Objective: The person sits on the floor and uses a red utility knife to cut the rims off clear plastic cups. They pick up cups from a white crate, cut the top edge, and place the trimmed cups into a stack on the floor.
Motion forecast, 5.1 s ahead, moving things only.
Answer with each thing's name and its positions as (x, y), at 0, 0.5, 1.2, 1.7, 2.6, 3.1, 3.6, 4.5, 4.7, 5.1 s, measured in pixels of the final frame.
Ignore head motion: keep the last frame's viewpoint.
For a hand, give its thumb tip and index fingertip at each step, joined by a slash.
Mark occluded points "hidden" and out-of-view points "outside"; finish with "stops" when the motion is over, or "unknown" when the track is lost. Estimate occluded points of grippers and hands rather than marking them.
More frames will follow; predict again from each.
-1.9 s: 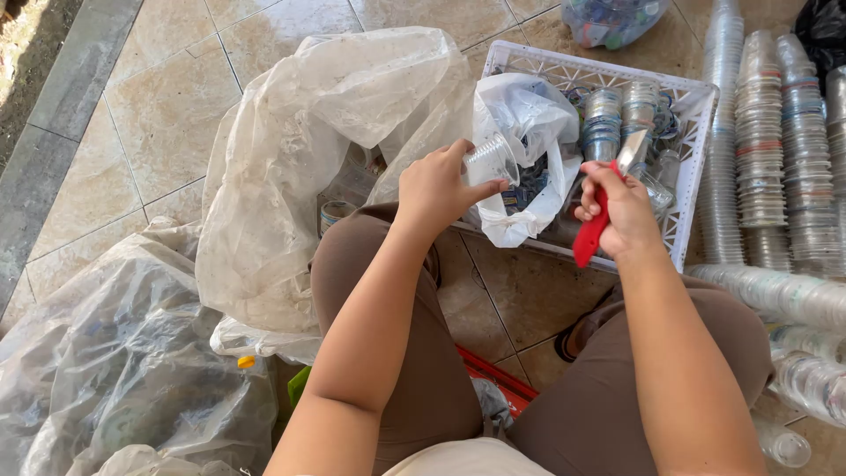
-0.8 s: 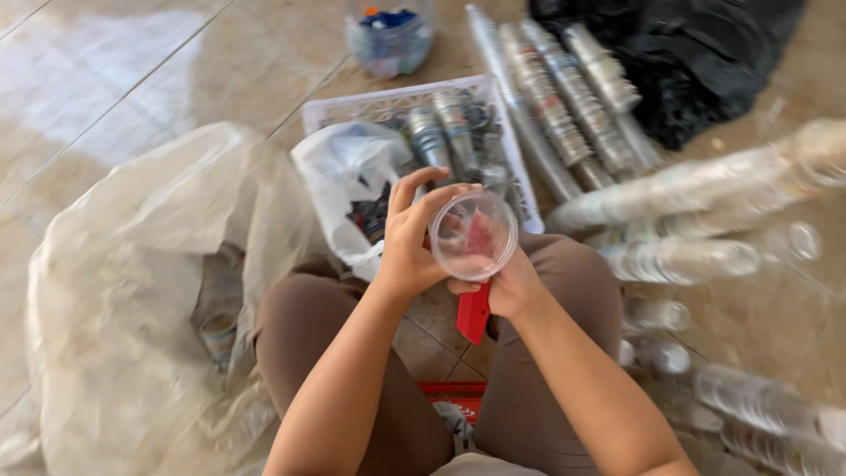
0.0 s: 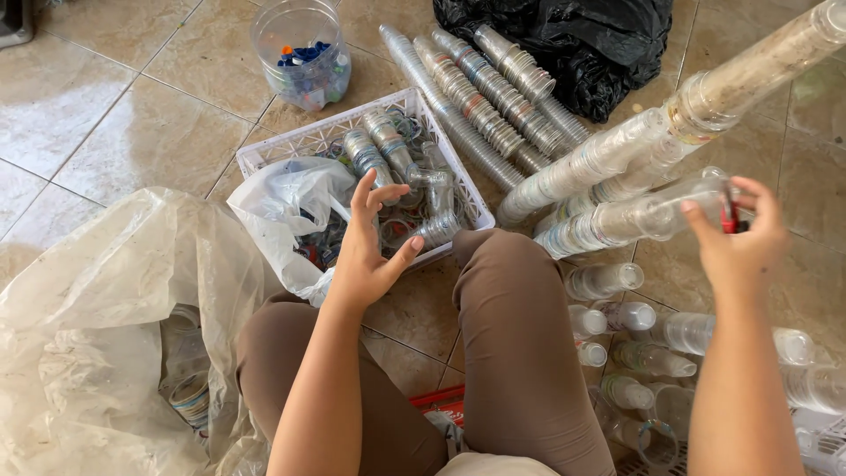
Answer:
red utility knife: (728, 216) (661, 220) (509, 170) (449, 250) (427, 214) (434, 219) (401, 221) (398, 232) (401, 218) (395, 232)
clear plastic cup: (679, 210) (643, 217) hidden hidden hidden hidden hidden hidden hidden hidden
clear plastic cup: hidden hidden hidden (449, 230) (354, 231) (369, 248) (371, 251) (354, 244) (351, 242) (344, 239)
left hand: (420, 242)/(374, 171) (418, 244)/(388, 182) (287, 226)/(276, 208) (282, 240)/(276, 223) (380, 280)/(327, 213) (394, 267)/(356, 221) (398, 272)/(369, 217) (385, 261)/(356, 214) (384, 259)/(354, 213) (377, 258)/(347, 210)
right hand: (684, 206)/(732, 181) (633, 222)/(667, 198) (483, 169)/(479, 154) (426, 237)/(423, 237) (407, 222)/(401, 214) (433, 175)/(418, 221) (396, 196)/(408, 234) (391, 201)/(405, 245) (399, 191)/(402, 236) (390, 205)/(402, 248)

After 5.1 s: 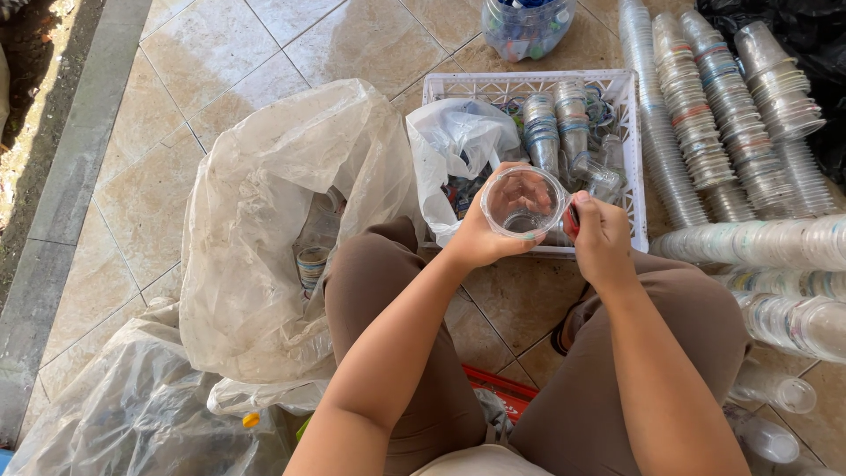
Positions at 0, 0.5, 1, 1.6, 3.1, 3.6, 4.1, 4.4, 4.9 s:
red utility knife: (572, 219) (574, 223) (574, 220) (577, 206) stops
left hand: (547, 238)/(540, 176) (549, 240)/(543, 177) (551, 230)/(542, 173) (553, 223)/(539, 173) (553, 231)/(541, 175) (563, 238)/(553, 180) (561, 232)/(549, 179) (560, 226)/(545, 176) (565, 223)/(548, 178)
right hand: (584, 190)/(570, 239) (580, 193)/(572, 244) (587, 188)/(574, 240) (596, 184)/(576, 232) (590, 185)/(574, 230) (602, 185)/(578, 224) stops

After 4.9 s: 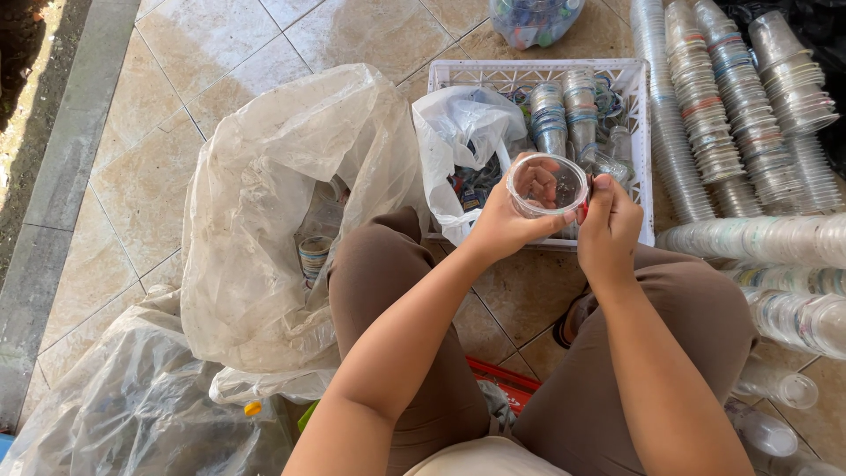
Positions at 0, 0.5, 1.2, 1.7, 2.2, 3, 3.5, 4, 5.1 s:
left hand: (572, 215)/(556, 168) (574, 203)/(548, 161) (570, 200)/(542, 164) (564, 201)/(548, 165) (572, 200)/(551, 153) (575, 199)/(539, 166) (574, 211)/(535, 160) (572, 222)/(533, 158) (573, 216)/(529, 168)

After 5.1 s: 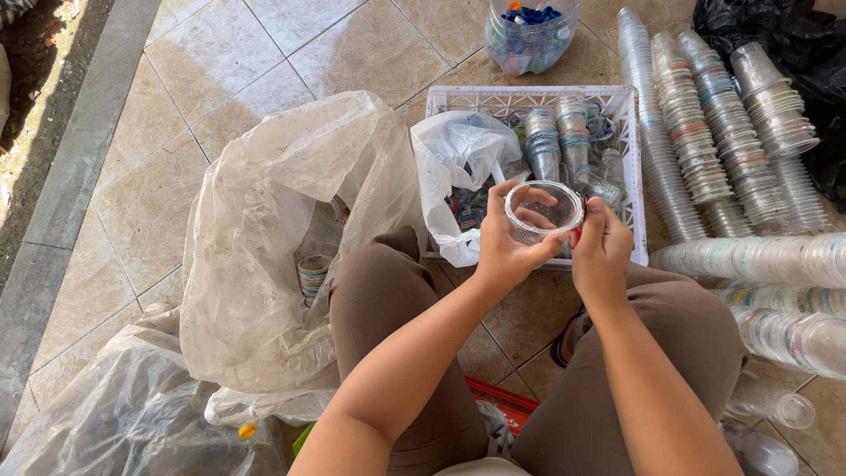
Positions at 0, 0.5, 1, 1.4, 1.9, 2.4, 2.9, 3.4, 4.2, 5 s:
red utility knife: (578, 230) (568, 224) (568, 218) (577, 215) (571, 218) (574, 216) (576, 212) (578, 209) (573, 212) (582, 207)
clear plastic cup: (543, 218) (531, 208) (533, 206) (539, 207) stops
left hand: (566, 233)/(523, 187) (555, 217)/(511, 177) (563, 218)/(513, 179) (556, 218)/(526, 168) (558, 214)/(507, 154) (563, 215)/(514, 160) (543, 209)/(515, 158) (554, 210)/(523, 160) (555, 209)/(515, 166) (556, 211)/(516, 165)
right hand: (599, 199)/(574, 245) (590, 200)/(564, 243) (591, 196)/(567, 238) (602, 194)/(575, 236) (593, 195)/(569, 239) (597, 192)/(570, 235) (600, 188)/(572, 228) (604, 190)/(576, 231) (598, 190)/(571, 231) (606, 186)/(579, 225)

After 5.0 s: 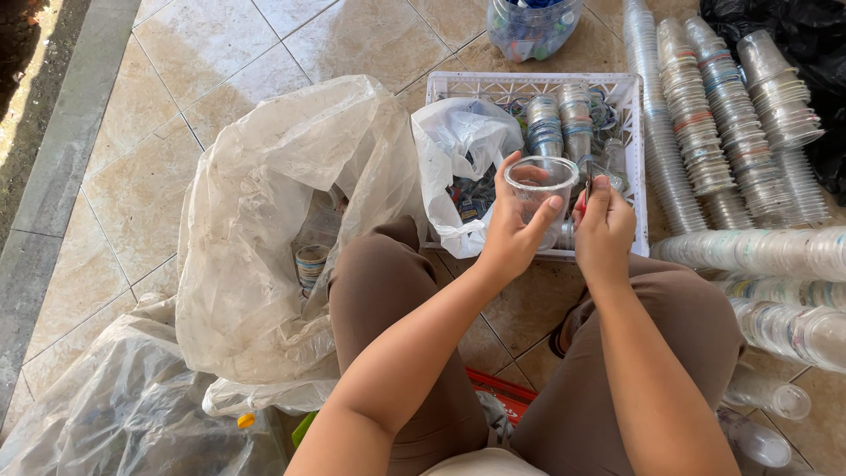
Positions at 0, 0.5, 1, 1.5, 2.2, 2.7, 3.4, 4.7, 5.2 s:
red utility knife: (584, 198) (569, 206) (569, 207) (569, 208) (574, 209) (577, 210) (580, 205) (570, 210) (568, 207)
right hand: (609, 177)/(581, 217) (591, 185)/(567, 224) (593, 185)/(564, 228) (592, 186)/(562, 227) (601, 185)/(570, 222) (602, 185)/(572, 222) (606, 182)/(574, 221) (591, 188)/(566, 228) (592, 187)/(565, 228)

